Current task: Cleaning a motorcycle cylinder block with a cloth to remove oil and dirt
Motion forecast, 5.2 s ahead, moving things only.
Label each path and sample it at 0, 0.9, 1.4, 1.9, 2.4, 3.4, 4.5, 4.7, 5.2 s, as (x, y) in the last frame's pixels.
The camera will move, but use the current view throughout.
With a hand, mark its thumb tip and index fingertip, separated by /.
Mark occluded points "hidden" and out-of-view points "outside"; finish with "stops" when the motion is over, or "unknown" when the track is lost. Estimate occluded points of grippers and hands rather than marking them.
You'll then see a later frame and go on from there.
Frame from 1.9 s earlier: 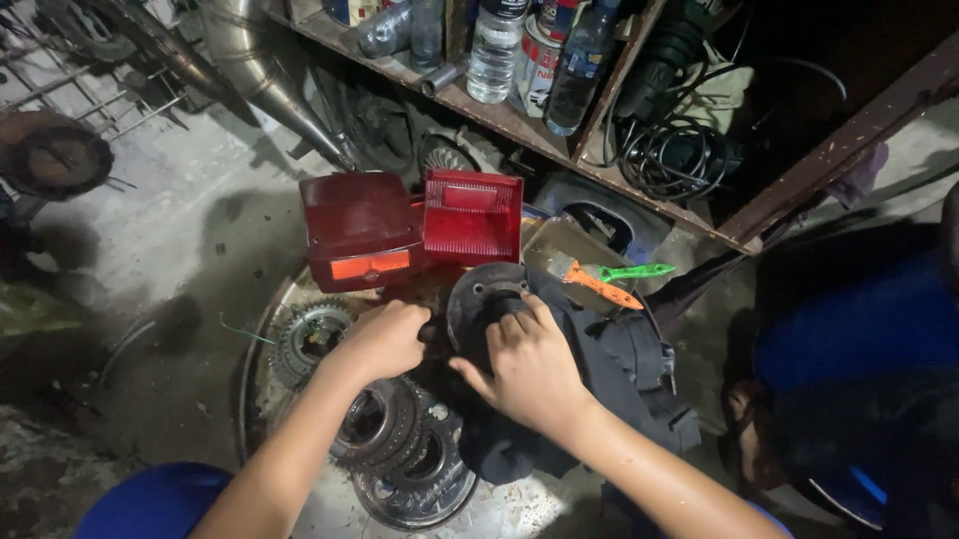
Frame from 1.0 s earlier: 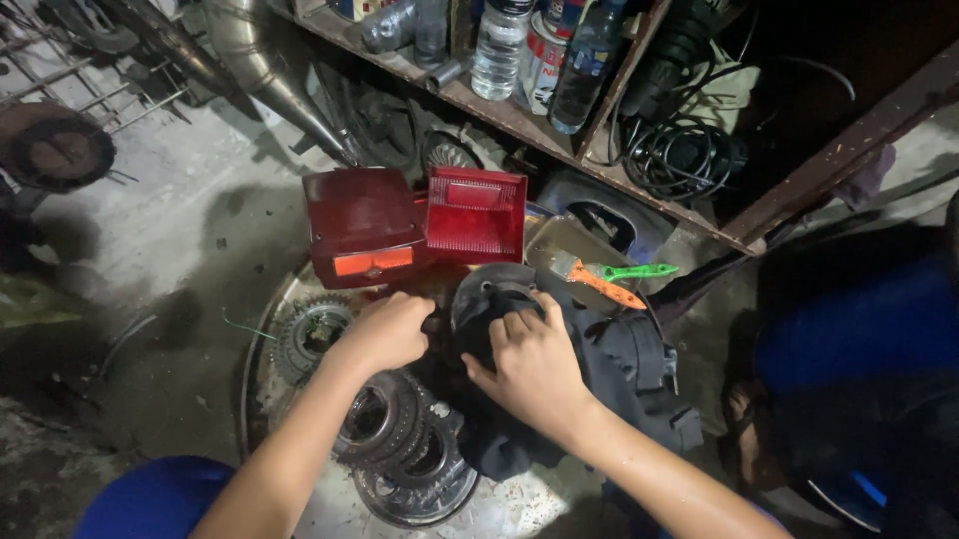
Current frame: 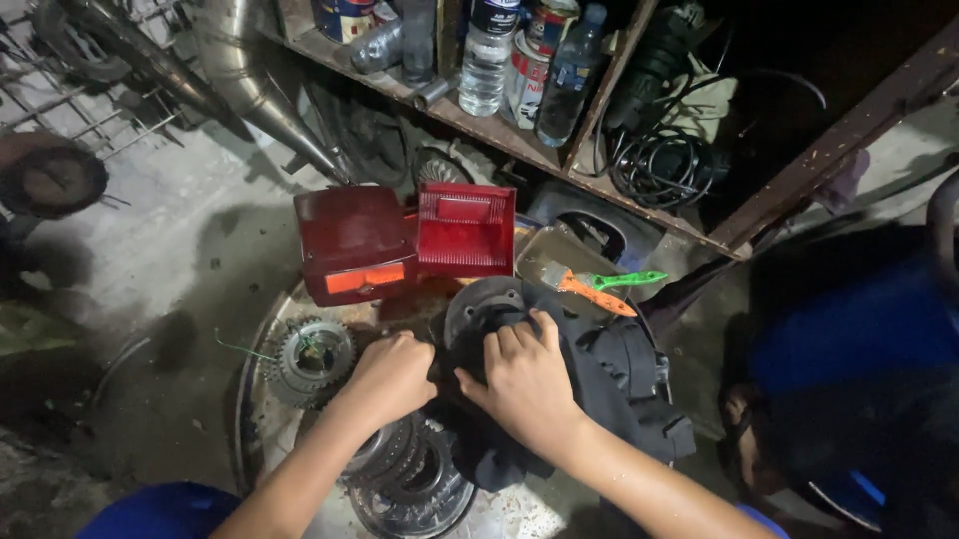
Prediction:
right hand: (457, 371)/(496, 361) (467, 378)/(495, 353) (471, 383)/(496, 356) (461, 379)/(496, 355) (478, 387)/(496, 354) (477, 387)/(498, 352) (473, 385)/(497, 354) (464, 382)/(499, 369) (462, 383)/(494, 367)

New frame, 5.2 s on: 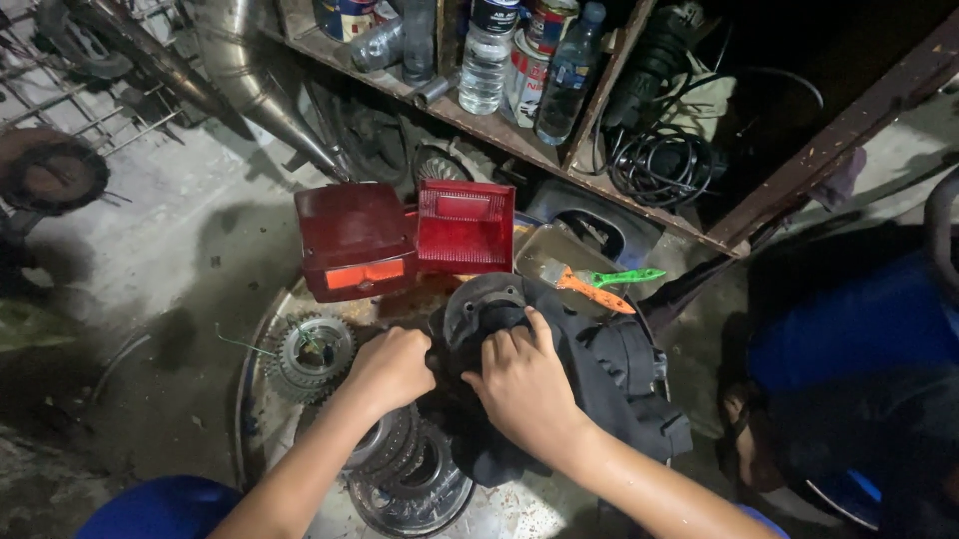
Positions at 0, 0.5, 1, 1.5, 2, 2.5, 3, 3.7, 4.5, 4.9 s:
left hand: (410, 376)/(408, 380) (420, 378)/(408, 379) (412, 376)/(409, 379) (421, 376)/(416, 380) (416, 378)/(407, 377) (414, 378)/(415, 375) (407, 375)/(410, 381) (429, 380)/(425, 358) (441, 385)/(422, 365) (428, 378)/(417, 358)
right hand: (462, 378)/(494, 361) (477, 381)/(495, 352) (460, 374)/(496, 356) (474, 380)/(499, 356) (461, 377)/(494, 358) (472, 383)/(498, 358) (461, 376)/(496, 358) (465, 373)/(495, 348) (485, 381)/(498, 343) (465, 380)/(493, 348)

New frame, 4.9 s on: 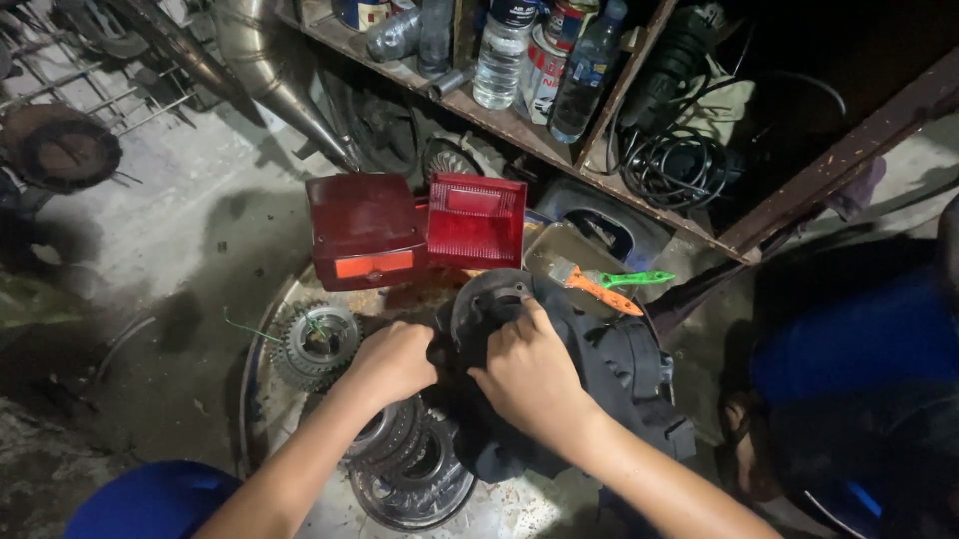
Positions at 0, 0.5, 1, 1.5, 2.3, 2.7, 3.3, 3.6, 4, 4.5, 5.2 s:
left hand: (434, 373)/(423, 353) (434, 375)/(429, 344) (431, 373)/(429, 351) (436, 378)/(429, 346) (444, 375)/(427, 342) (444, 378)/(427, 345) (436, 377)/(427, 344) (421, 374)/(414, 368) (427, 371)/(419, 373) (422, 371)/(416, 373) (433, 372)/(429, 340)

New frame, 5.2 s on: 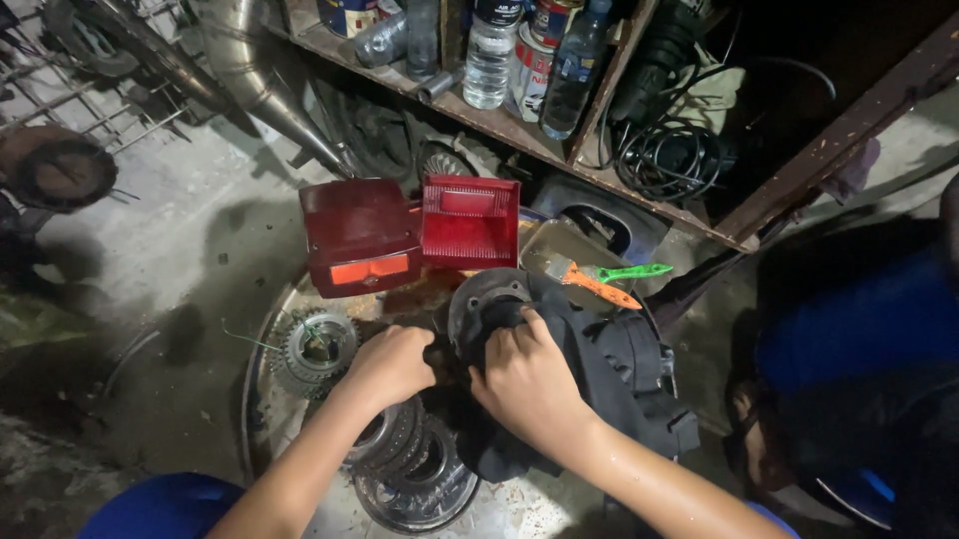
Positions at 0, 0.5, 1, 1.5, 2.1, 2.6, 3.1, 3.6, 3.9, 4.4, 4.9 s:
left hand: (432, 372)/(427, 340) (436, 374)/(427, 344) (430, 373)/(427, 348) (430, 374)/(425, 360) (434, 376)/(428, 347) (435, 377)/(429, 347) (439, 374)/(426, 343) (438, 375)/(427, 345) (434, 372)/(429, 349) (434, 372)/(429, 369) (436, 374)/(432, 351)

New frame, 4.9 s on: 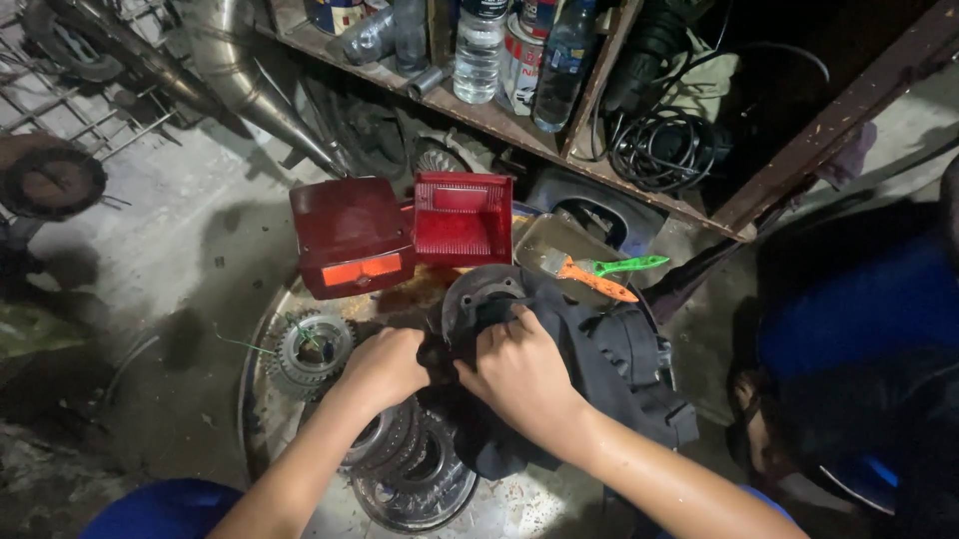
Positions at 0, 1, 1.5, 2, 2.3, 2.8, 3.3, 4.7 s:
left hand: (430, 374)/(426, 350) (416, 374)/(413, 365) (431, 376)/(422, 344) (430, 374)/(422, 364) (430, 372)/(423, 368) (417, 373)/(414, 366) (423, 370)/(422, 371) (425, 370)/(422, 371)

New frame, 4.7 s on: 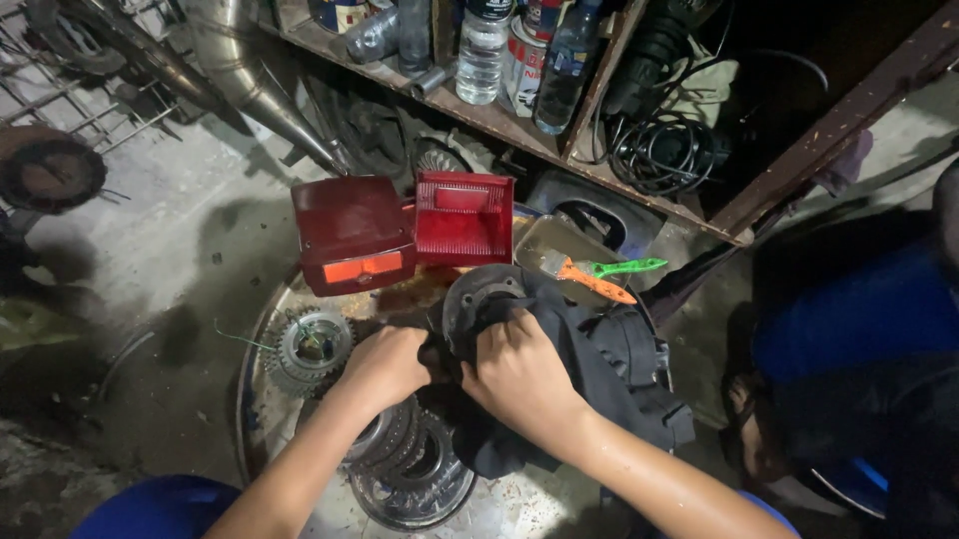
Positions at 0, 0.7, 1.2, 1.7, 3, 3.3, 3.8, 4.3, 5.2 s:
left hand: (424, 368)/(420, 369) (424, 372)/(422, 364) (420, 371)/(418, 358) (427, 371)/(421, 344) (423, 374)/(422, 357) (424, 371)/(421, 347) (422, 373)/(417, 353) (422, 372)/(422, 362) (426, 368)/(423, 368)

